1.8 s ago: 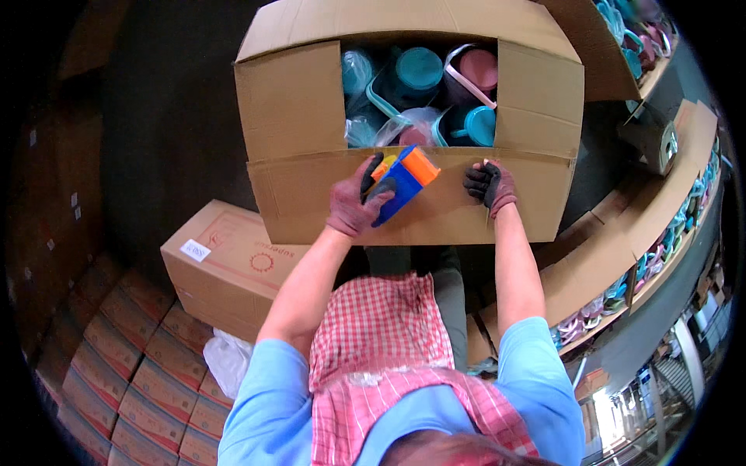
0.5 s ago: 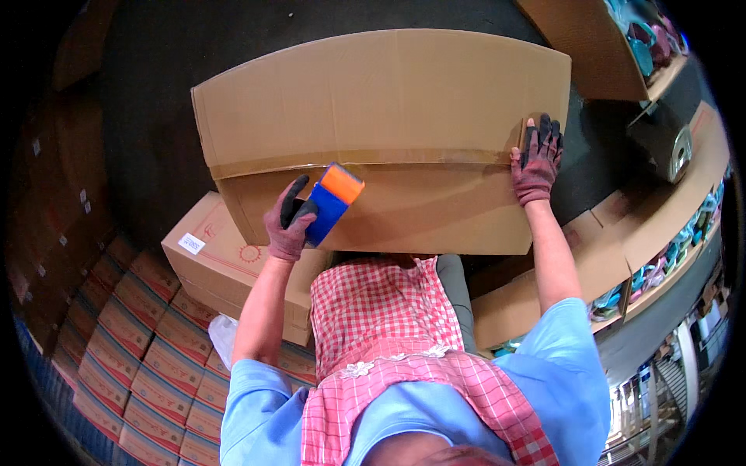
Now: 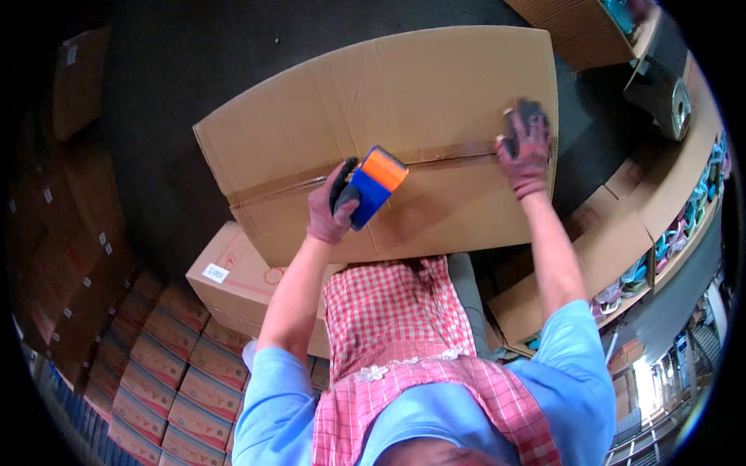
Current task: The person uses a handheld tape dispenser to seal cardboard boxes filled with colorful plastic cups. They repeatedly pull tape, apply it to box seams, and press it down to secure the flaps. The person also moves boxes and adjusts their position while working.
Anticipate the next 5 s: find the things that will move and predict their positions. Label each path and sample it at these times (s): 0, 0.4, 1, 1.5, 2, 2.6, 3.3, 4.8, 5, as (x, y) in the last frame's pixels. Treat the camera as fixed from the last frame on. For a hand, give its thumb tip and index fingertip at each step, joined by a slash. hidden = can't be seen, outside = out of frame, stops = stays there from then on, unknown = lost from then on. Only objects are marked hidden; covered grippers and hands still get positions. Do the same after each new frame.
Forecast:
blue and orange tape dispenser: (373, 186) (381, 181) (511, 165) (525, 170) (212, 240) (287, 172) (374, 271) (602, 78) (604, 8)
large cardboard box of cups: (385, 151) (389, 148) (389, 148) (394, 146) (419, 163) (446, 136) (480, 149) (601, 33) (601, 33)
left hand: (361, 200)/(346, 161) (374, 197)/(357, 153) (503, 167)/(504, 123) (525, 184)/(513, 140) (209, 256)/(193, 227) (313, 167)/(295, 150) (356, 271)/(345, 258) (605, 46)/(589, 44) outside
right hand: (504, 137)/(513, 109) (409, 152)/(404, 154) (552, 137)/(550, 142) (557, 125)/(539, 126) (495, 142)/(516, 114) (413, 145)/(426, 114) (582, 211)/(579, 208) (662, 175)/(654, 175) (661, 144)/(654, 146)

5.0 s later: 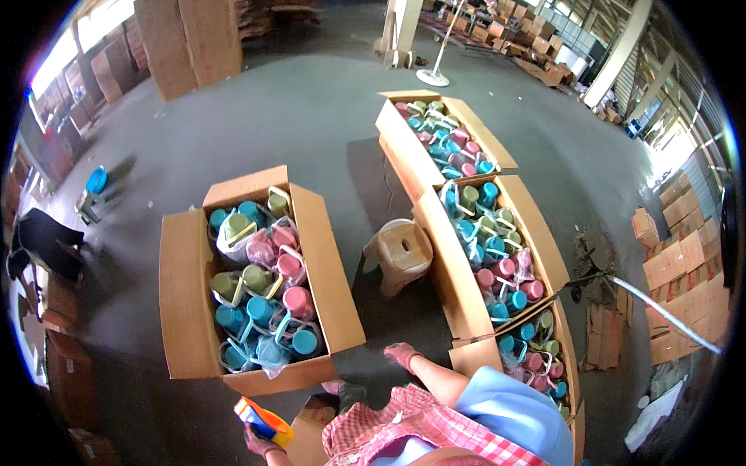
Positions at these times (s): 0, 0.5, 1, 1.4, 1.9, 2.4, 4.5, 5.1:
blue and orange tape dispenser: (263, 424) (222, 386) (237, 352) (229, 372) (247, 431) (219, 437) (260, 340) (262, 345)
large cardboard box of cups: (261, 285) (261, 285) (261, 285) (251, 294) (272, 319) (262, 319) (246, 272) (248, 273)
left hand: (246, 423)/(248, 421) (209, 392)/(210, 392) (230, 355)/(226, 358) (222, 378)/(218, 378) (234, 441)/(235, 436) (207, 440)/(205, 436) (257, 345)/(252, 350) (257, 350)/(254, 357)
right hand: (383, 351)/(386, 354) (345, 306)/(348, 300) (285, 289)/(288, 269) (315, 333)/(315, 335) (338, 371)/(340, 369) (333, 342)/(328, 352) (242, 268)/(241, 268) (244, 231)/(236, 226)

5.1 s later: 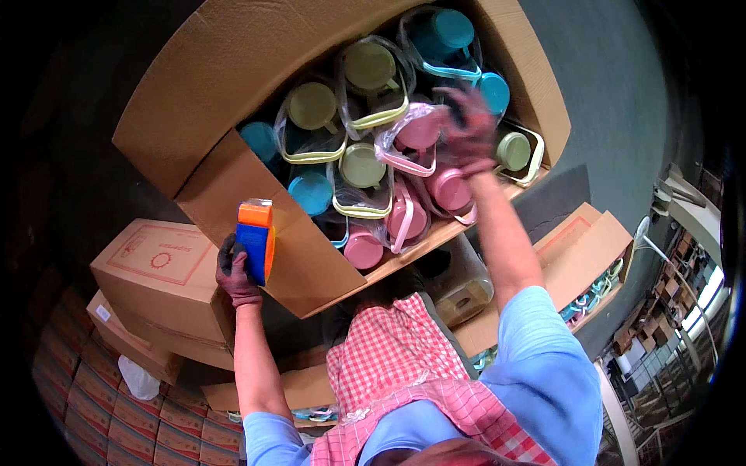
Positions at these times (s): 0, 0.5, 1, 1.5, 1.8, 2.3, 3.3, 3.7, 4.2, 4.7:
blue and orange tape dispenser: (255, 241) (246, 239) (242, 237) (223, 245) (220, 239) (235, 237) (247, 227) (264, 224) (264, 232) (242, 247)
large cardboard box of cups: (361, 146) (378, 155) (374, 158) (421, 145) (415, 173) (369, 167) (356, 186) (336, 187) (305, 196) (296, 201)
left hand: (243, 249)/(232, 236) (230, 244)/(225, 232) (223, 244)/(220, 233) (205, 251)/(200, 238) (206, 236)/(195, 225) (226, 239)/(218, 222) (222, 230)/(222, 222) (245, 227)/(240, 219) (250, 239)/(238, 228) (228, 254)/(220, 241)
right hand: (445, 113)/(450, 93) (478, 139)/(498, 124) (411, 189)/(426, 165) (569, 158)/(553, 145) (519, 175)/(521, 168) (434, 244)/(432, 243) (485, 171)/(466, 172) (419, 160)/(424, 148) (426, 204)/(435, 197) (362, 209)/(374, 200)

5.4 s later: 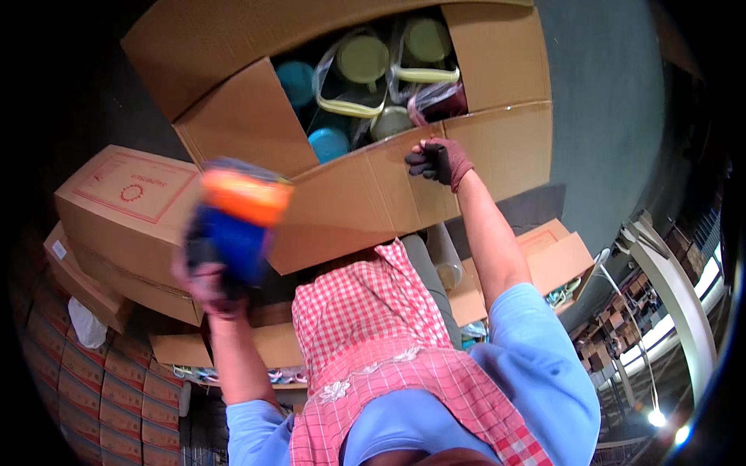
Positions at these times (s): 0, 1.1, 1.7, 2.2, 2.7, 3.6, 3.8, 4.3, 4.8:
blue and orange tape dispenser: (237, 224) (354, 207) (411, 139) (412, 148) (415, 149) (527, 128) (544, 135) (204, 256) (254, 197)
large cardboard box of cups: (367, 122) (416, 110) (410, 127) (394, 127) (434, 118) (405, 120) (379, 128) (407, 141) (415, 148)
left hand: (221, 250)/(207, 200) (350, 226)/(329, 194) (392, 146)/(374, 121) (404, 156)/(376, 129) (418, 160)/(391, 125) (527, 129)/(517, 101) (537, 156)/(523, 123) (210, 277)/(189, 244) (292, 182)/(280, 171)
right hand: (424, 139)/(418, 149) (554, 34)/(539, 31) (526, 97)/(534, 74) (545, 97)/(530, 104) (439, 119)/(425, 121) (537, 91)/(524, 96) (548, 97)/(538, 98) (429, 132)/(450, 102) (404, 139)/(429, 110)

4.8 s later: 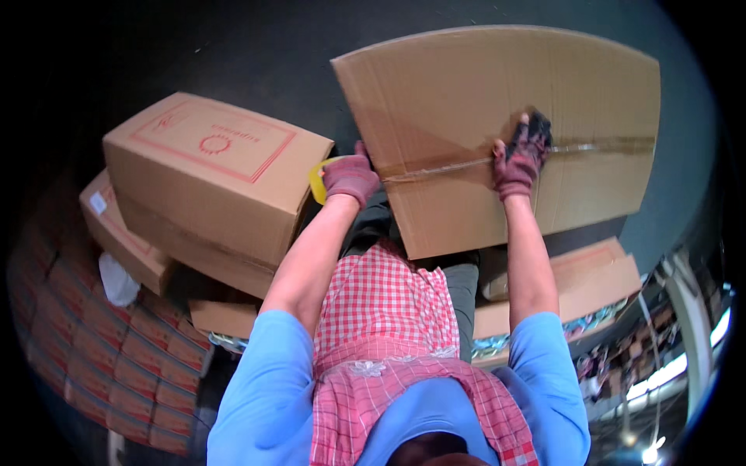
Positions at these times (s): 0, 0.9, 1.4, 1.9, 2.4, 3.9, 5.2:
blue and orange tape dispenser: (326, 179) (318, 249) (382, 245) (363, 279) (363, 330) (208, 298) (196, 322)
large cardboard box of cups: (501, 146) (537, 134) stops
large cardboard box of cups: hidden hidden (267, 333) (267, 333) (267, 333) (267, 333) (266, 314)
left hand: (371, 167)/(357, 153) (327, 245)/(318, 218) (392, 253)/(403, 229) (369, 284)/(384, 275) (364, 337)/(381, 329) (210, 305)/(209, 293) (199, 327)/(203, 320)
right hand: (498, 138)/(528, 112) (429, 278)/(432, 270) (379, 318)/(376, 315) (316, 317)/(316, 309) (279, 329)/(275, 322) (220, 332)/(221, 328) (224, 335)/(220, 331)

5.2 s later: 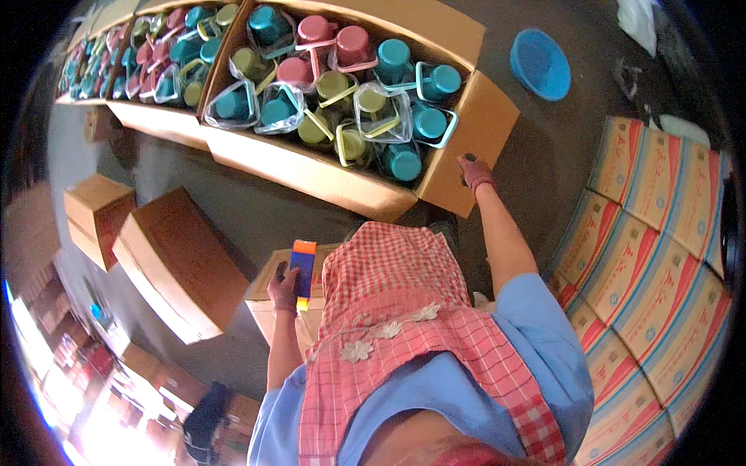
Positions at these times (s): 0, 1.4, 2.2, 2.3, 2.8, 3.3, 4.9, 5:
blue and orange tape dispenser: (303, 273) (327, 205) (350, 158) (345, 162) (355, 165) (361, 169) (381, 277) (379, 282)
large cardboard box of cups: (344, 107) (368, 125) (354, 107) (353, 108) (362, 110) (353, 102) (374, 195) (371, 194)
left hand: (295, 270)/(287, 263) (315, 224)/(307, 215) (338, 173)/(328, 169) (336, 177)/(328, 174) (347, 174)/(335, 171) (357, 179)/(345, 177) (379, 291)/(375, 289) (375, 297)/(373, 295)
right hand: (456, 156)/(466, 165) (509, 163)/(498, 164) (362, 150)/(360, 151) (366, 153)/(365, 151) (361, 135)/(364, 139) (364, 138)/(365, 139) (452, 193)/(455, 186) (461, 82)/(466, 80)

